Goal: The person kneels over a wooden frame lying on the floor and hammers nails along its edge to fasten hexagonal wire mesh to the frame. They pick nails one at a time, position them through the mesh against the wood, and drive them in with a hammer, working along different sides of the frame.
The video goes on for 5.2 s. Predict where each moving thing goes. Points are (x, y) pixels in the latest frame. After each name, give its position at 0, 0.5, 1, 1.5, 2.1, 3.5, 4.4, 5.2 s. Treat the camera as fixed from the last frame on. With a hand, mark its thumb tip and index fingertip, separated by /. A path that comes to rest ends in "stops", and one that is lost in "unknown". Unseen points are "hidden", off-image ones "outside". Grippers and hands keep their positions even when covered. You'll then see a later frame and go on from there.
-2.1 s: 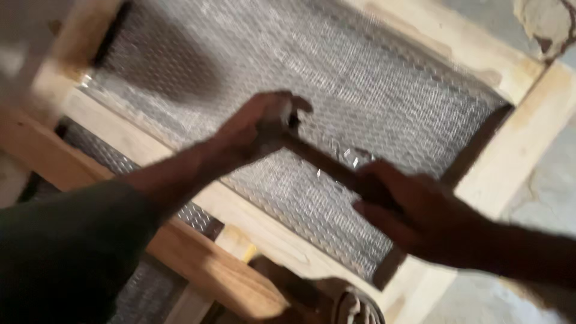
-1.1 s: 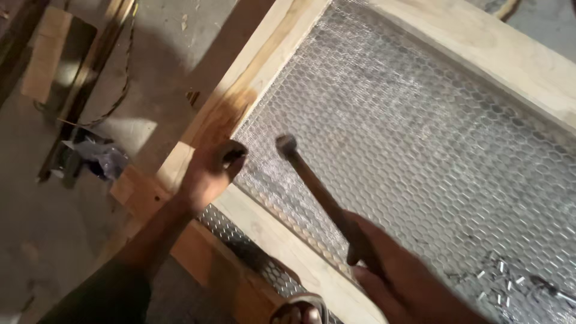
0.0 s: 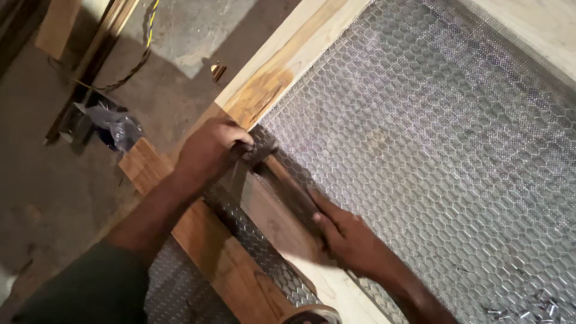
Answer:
wooden-handled hammer: (288, 184) (301, 197) (296, 195) (291, 189) (286, 173) (285, 164) (279, 161) (280, 151)
left hand: (246, 145)/(248, 145) (241, 155)/(246, 154) (256, 152)/(248, 150) (241, 145)/(243, 147) (238, 143)/(242, 144) (230, 172)/(240, 153) (228, 171)/(240, 147) (262, 204)/(269, 176)
right hand: (315, 216)/(309, 192) (335, 234)/(331, 205) (326, 235)/(322, 209) (319, 228)/(314, 194) (310, 214)/(310, 186) (305, 200)/(302, 169) (305, 200)/(299, 174) (311, 201)/(307, 173)

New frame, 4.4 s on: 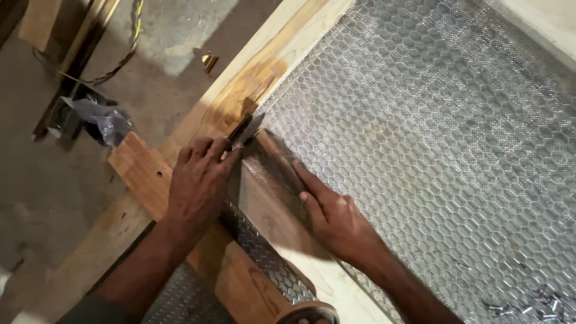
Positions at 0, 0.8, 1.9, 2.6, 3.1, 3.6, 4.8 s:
wooden-handled hammer: (278, 158) (279, 147) (277, 157) (318, 154) (437, 189) (467, 202) (337, 190)
left hand: (226, 169)/(238, 144) (260, 202)/(267, 173) (249, 202)/(266, 176) (275, 205)/(280, 187) outside/(534, 281) outside (273, 158)/(272, 140)
right hand: (304, 198)/(299, 170) (311, 199)/(306, 170) (292, 194)/(288, 162) (339, 201)/(339, 168) (448, 269)/(483, 223) (475, 282)/(494, 227) (362, 241)/(362, 202)

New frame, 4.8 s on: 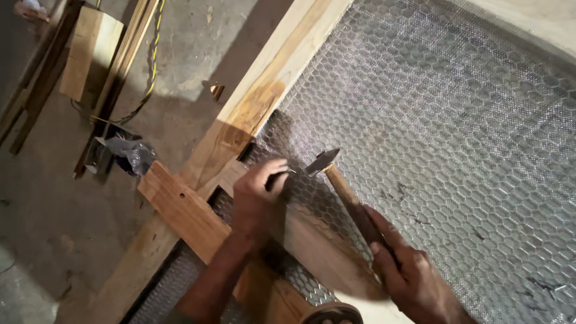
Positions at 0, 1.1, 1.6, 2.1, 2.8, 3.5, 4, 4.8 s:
wooden-handled hammer: (347, 198) (325, 194) (324, 196) (312, 195) (310, 192) (309, 190) (303, 188) (309, 194)
small metal nail: (291, 170) (248, 157) (252, 151) (264, 165) hidden hidden hidden hidden
left hand: (285, 174)/(282, 159) (238, 161)/(242, 152) (252, 156)/(251, 145) (263, 166)/(265, 162) (258, 170)/(261, 166) (265, 173)/(264, 164) (267, 166)/(264, 160) (255, 181)/(262, 175)
right hand: (376, 244)/(373, 207) (354, 252)/(336, 212) (350, 237)/(340, 203) (337, 238)/(336, 203) (337, 234)/(334, 208) (334, 231)/(327, 198) (329, 222)/(319, 192) (332, 231)/(325, 199)

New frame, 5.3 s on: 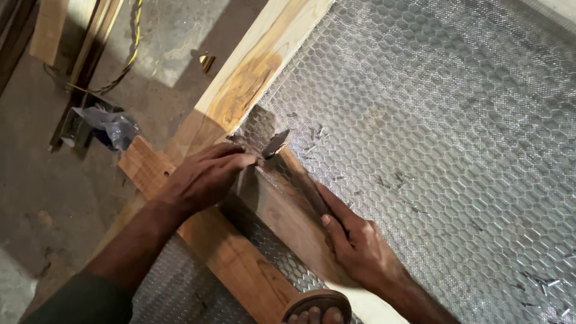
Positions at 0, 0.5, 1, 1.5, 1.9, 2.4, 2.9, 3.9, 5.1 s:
wooden-handled hammer: (302, 177) (304, 172) (306, 166) (319, 155) (307, 163) (294, 178) (341, 149) (322, 203) (328, 203)
small metal nail: hidden hidden hidden hidden hidden hidden hidden (274, 157) (277, 171)
left hand: (234, 172)/(253, 159) (240, 175)/(254, 162) (237, 178)/(255, 161) (232, 162)/(244, 143) (229, 151)/(244, 133) (227, 149)/(241, 136) (255, 145)/(265, 126) (273, 159)/(271, 153) (274, 177)/(275, 172)
right hand: (326, 219)/(323, 190) (327, 212)/(323, 181) (326, 204)/(326, 171) (339, 203)/(341, 172) (328, 205)/(319, 172) (322, 219)/(318, 198) (360, 199)/(363, 164) (347, 250)/(341, 217) (356, 248)/(347, 207)

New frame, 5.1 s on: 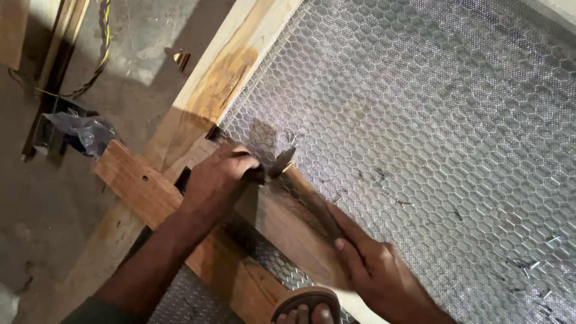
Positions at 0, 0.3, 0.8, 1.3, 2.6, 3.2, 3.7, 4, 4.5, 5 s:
wooden-handled hammer: (311, 198) (305, 195) (306, 191) (320, 178) (344, 161) (358, 164) (352, 175) (320, 218) (336, 230) (354, 240)
small metal nail: hidden hidden hidden hidden (297, 146) (294, 146) (239, 112) (222, 141) (258, 163) hidden
left hand: (256, 175)/(256, 169) (251, 160)/(251, 162) (250, 158)/(251, 161) (246, 156)/(248, 156) (258, 146)/(261, 139) (283, 156)/(285, 144) (241, 120)/(241, 118) (219, 140)/(217, 134) (258, 173)/(262, 163) (281, 199)/(287, 185)
right hand: (340, 242)/(330, 202) (329, 237)/(320, 200) (323, 227)/(313, 191) (349, 227)/(345, 200) (371, 209)/(369, 172) (384, 220)/(385, 186) (385, 232)/(380, 198) (360, 268)/(346, 226) (375, 275)/(361, 236) (396, 286)/(379, 249)

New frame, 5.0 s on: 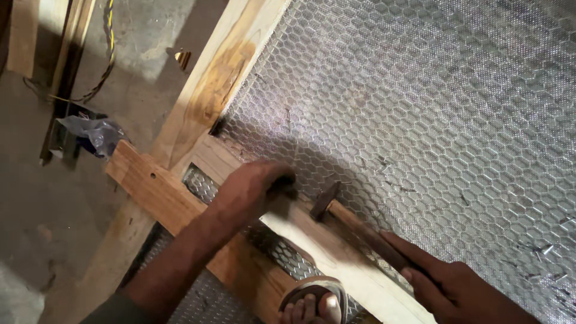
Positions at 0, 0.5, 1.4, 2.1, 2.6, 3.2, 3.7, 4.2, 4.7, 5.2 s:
wooden-handled hammer: (361, 229) (354, 226) (340, 207) (355, 191) (352, 190) (345, 203) (344, 203) (342, 200) (345, 199) (359, 187)
left hand: (285, 191)/(291, 177) (290, 186)/(293, 187) (281, 180)/(283, 175) (269, 179)/(277, 173) (274, 177)/(278, 173) (284, 179)/(289, 177) (290, 187)/(279, 183) (292, 189)/(287, 181) (288, 189)/(282, 185) (281, 172)/(278, 177)
right hand: (403, 273)/(386, 237) (397, 274)/(386, 240) (367, 250)/(359, 213) (379, 239)/(373, 204) (385, 246)/(382, 210) (380, 251)/(369, 213) (379, 250)/(370, 216) (376, 247)/(367, 213) (373, 248)/(369, 210) (378, 238)/(380, 202)

